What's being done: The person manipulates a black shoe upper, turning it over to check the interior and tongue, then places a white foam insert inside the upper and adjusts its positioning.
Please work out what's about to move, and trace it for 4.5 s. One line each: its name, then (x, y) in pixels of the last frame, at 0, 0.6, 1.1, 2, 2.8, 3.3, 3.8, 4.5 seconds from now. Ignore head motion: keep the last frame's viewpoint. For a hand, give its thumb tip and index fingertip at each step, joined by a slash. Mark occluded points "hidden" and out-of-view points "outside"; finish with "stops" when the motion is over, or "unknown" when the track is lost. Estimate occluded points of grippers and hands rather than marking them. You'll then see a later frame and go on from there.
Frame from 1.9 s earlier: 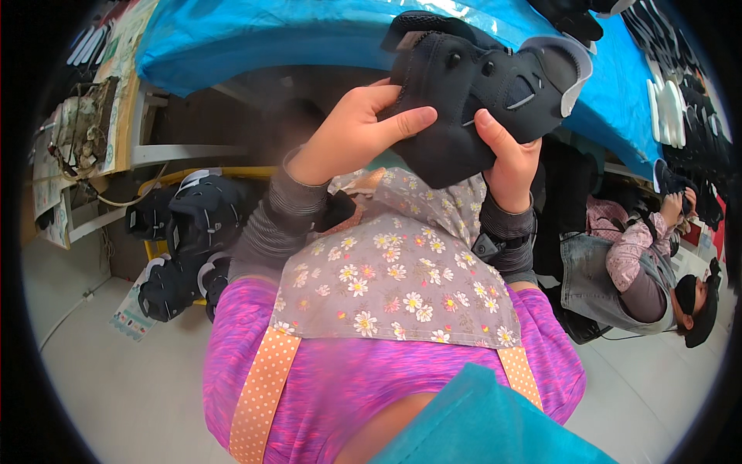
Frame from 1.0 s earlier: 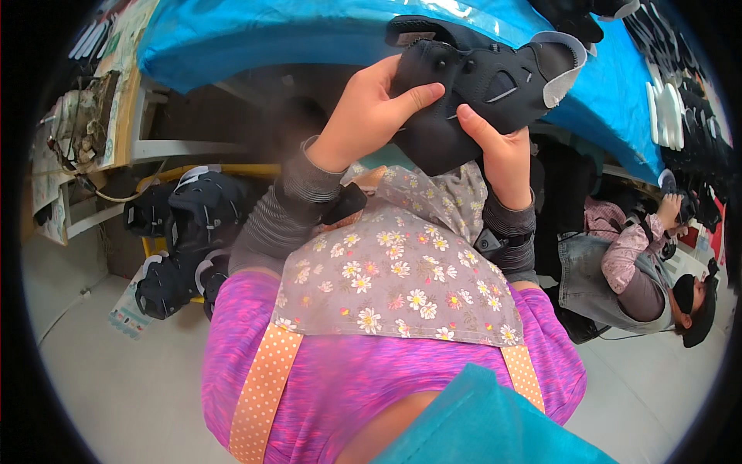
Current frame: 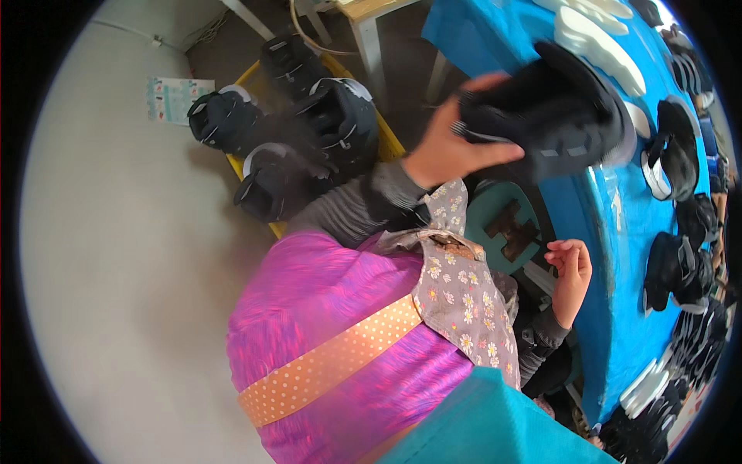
black shoe upper: (547, 116) (231, 55) (278, 32) (274, 62) (271, 62) (267, 58) stops
left hand: (515, 159)/(503, 83) (236, 57)/(200, 78) (291, 46)/(260, 35) (262, 68)/(250, 59) (269, 49)/(253, 42) (276, 53)/(259, 48) (273, 66)/(252, 72) (270, 67)/(250, 74)
right hand: (574, 244)/(561, 247) (559, 236)/(551, 239) (549, 247)/(543, 248) (537, 241)/(536, 240) (523, 247)/(526, 244) (518, 241)/(521, 237) (520, 252)/(524, 248) (518, 250)/(522, 246)

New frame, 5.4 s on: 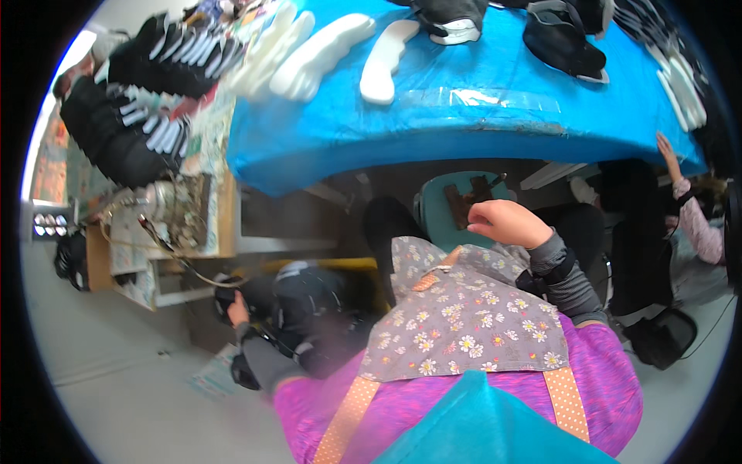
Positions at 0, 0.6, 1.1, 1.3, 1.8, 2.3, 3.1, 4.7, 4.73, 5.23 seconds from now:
white foam insert: (385, 58) (385, 58) (349, 63) (365, 109) (441, 163) (464, 213) (471, 208) (575, 185) (571, 184) (529, 162)
black shoe upper: (450, 16) (450, 16) (450, 16) (450, 16) (450, 16) (450, 16) (450, 16) (462, 105) (464, 110) (464, 117)
left hand: (240, 292)/(243, 304) (348, 128)/(337, 107) (337, 104)/(325, 99) (314, 148)/(304, 143) (377, 165)/(322, 137) (421, 185)/(459, 132) (429, 198)/(476, 153) (412, 56)/(442, 51) (415, 66)/(446, 61) (429, 81)/(441, 73)
right hand: (472, 229)/(476, 222) (469, 226)/(471, 221) (498, 221)/(499, 216) (504, 181)/(506, 159) (521, 170)/(517, 143) (510, 188)/(506, 158) (504, 188)/(501, 164) (593, 208)/(594, 191) (590, 206)/(591, 189) (552, 184)/(541, 165)

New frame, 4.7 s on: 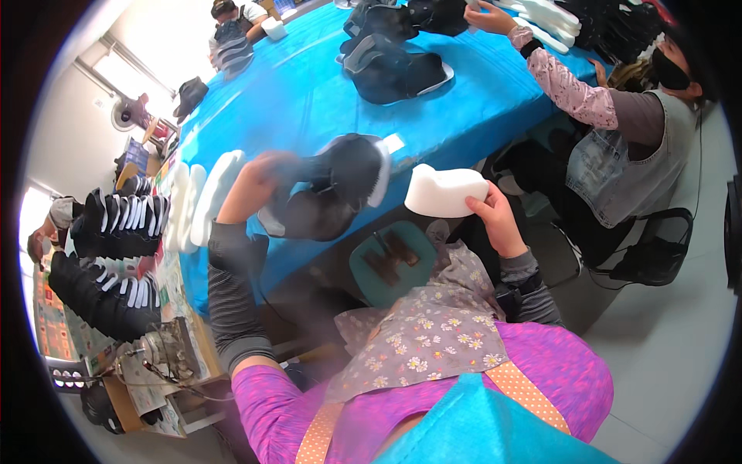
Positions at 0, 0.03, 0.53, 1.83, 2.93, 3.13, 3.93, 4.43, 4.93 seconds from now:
white foam insert: (445, 191) (441, 193) (404, 198) (279, 180) (330, 200) (330, 199) (324, 204) (312, 210) (308, 210)
black shoe upper: (327, 189) (330, 192) (333, 197) (314, 222) (335, 215) (334, 218) (332, 212) (330, 213) (336, 202)
left hand: (272, 174)/(289, 160) (278, 181)/(295, 166) (292, 187)/(300, 175) (348, 233)/(343, 224) (329, 220)/(298, 197) (327, 222)/(297, 198) (325, 227)/(287, 205) (298, 211)/(287, 199) (288, 208)/(278, 200)
right hand: (469, 199)/(465, 185) (465, 199)/(462, 185) (428, 204)/(417, 193) (294, 164)/(291, 155) (351, 202)/(344, 181) (350, 201)/(344, 181) (351, 205)/(342, 181) (347, 210)/(328, 192) (338, 210)/(322, 190)

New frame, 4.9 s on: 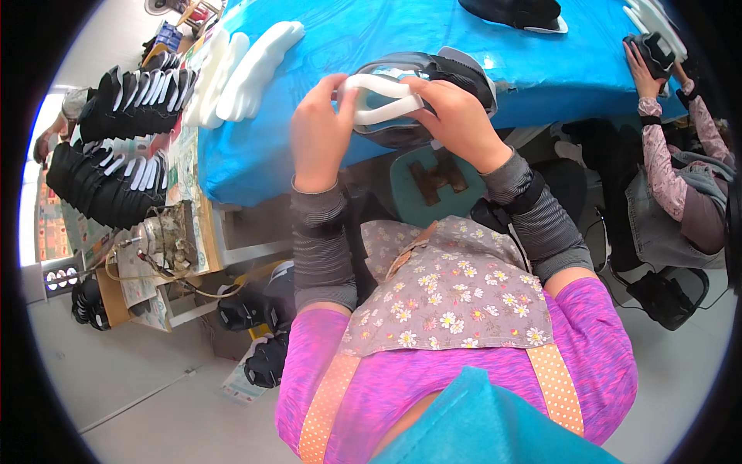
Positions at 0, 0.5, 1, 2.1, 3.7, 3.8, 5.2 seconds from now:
white foam insert: (379, 99) (384, 91) (392, 91) (374, 80) (374, 62) (373, 62) (370, 69)
left hand: (355, 89)/(343, 77) (364, 77)/(361, 62) (390, 79)/(405, 54) (353, 117)/(360, 98) (392, 109)/(385, 80) (391, 109)/(385, 81) (400, 127)/(385, 108)
right hand: (416, 109)/(405, 79) (405, 98)/(410, 76) (406, 98)/(420, 77) (406, 101)/(412, 82) (411, 91)/(398, 79) (411, 91)/(398, 80) (477, 69)/(484, 68)

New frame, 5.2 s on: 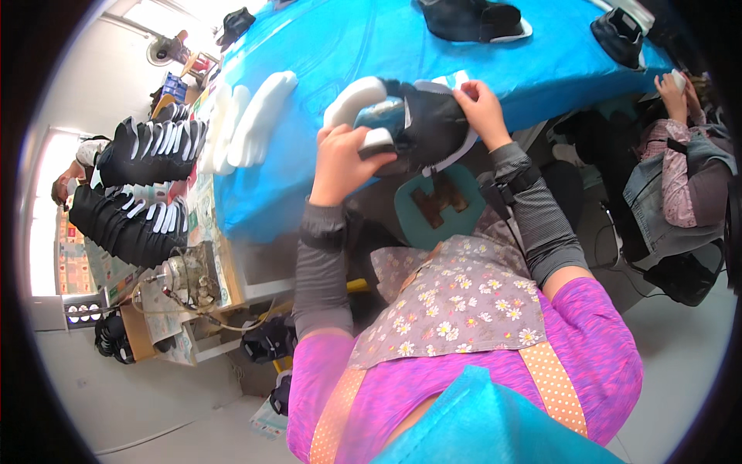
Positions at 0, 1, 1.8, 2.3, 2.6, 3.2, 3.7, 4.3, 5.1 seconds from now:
white foam insert: (355, 107) (279, 136) (329, 215) (393, 237) (406, 239) (438, 227) (464, 217) (456, 238) (444, 268)
black shoe upper: (420, 125) (340, 152) (367, 185) (398, 187) (410, 183) (438, 140) (476, 210) (471, 211) (452, 245)
left hand: (389, 156)/(373, 140) (339, 175)/(326, 167) (228, 262)/(242, 230) (315, 190)/(333, 182) (357, 182)/(365, 183) (338, 206)/(343, 194) (379, 154)/(401, 155) (391, 177)/(401, 190) (381, 294)/(377, 289)
right hand: (454, 91)/(462, 88) (387, 153)/(403, 157) (489, 165)/(497, 154) (502, 162)/(506, 134) (464, 156)/(477, 148) (558, 110)/(543, 117) (556, 119)/(538, 128) (547, 122)/(544, 144) (497, 171)/(493, 148)

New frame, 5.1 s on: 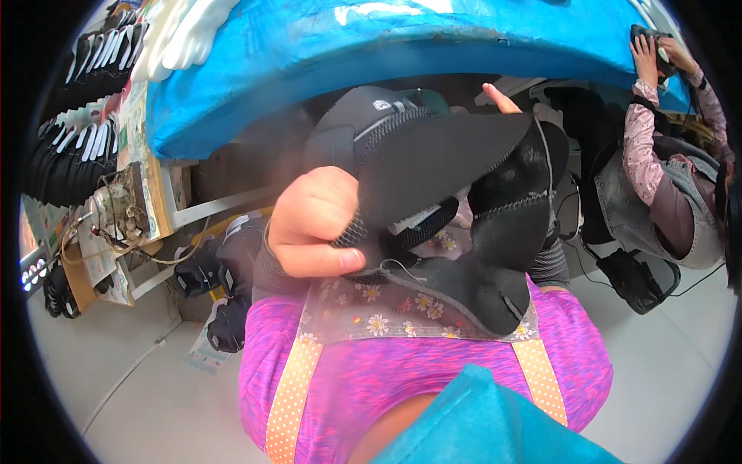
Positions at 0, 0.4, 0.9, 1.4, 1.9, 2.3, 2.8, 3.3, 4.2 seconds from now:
white foam insert: (415, 218) (286, 116) (228, 96) (266, 106) hidden hidden hidden hidden hidden
black shoe upper: (429, 191) (321, 175) (263, 102) (272, 107) (271, 153) (303, 179) (302, 178) (295, 191) (281, 171)
left hand: (338, 255)/(330, 243) (188, 186)/(204, 138) (156, 166)/(166, 102) (200, 133)/(219, 63) (262, 95)/(283, 31) (254, 82)/(283, 20) (242, 65)/(277, 8) (246, 69)/(283, 11) (255, 55)/(290, 11)
right hand: (490, 113)/(492, 87) (545, 109)/(501, 71) (465, 104)/(414, 105) (412, 131)/(394, 95) (474, 70)/(411, 64) (434, 125)/(405, 45) (500, 61)/(439, 35) (432, 104)/(393, 55) (524, 54)/(445, 27)

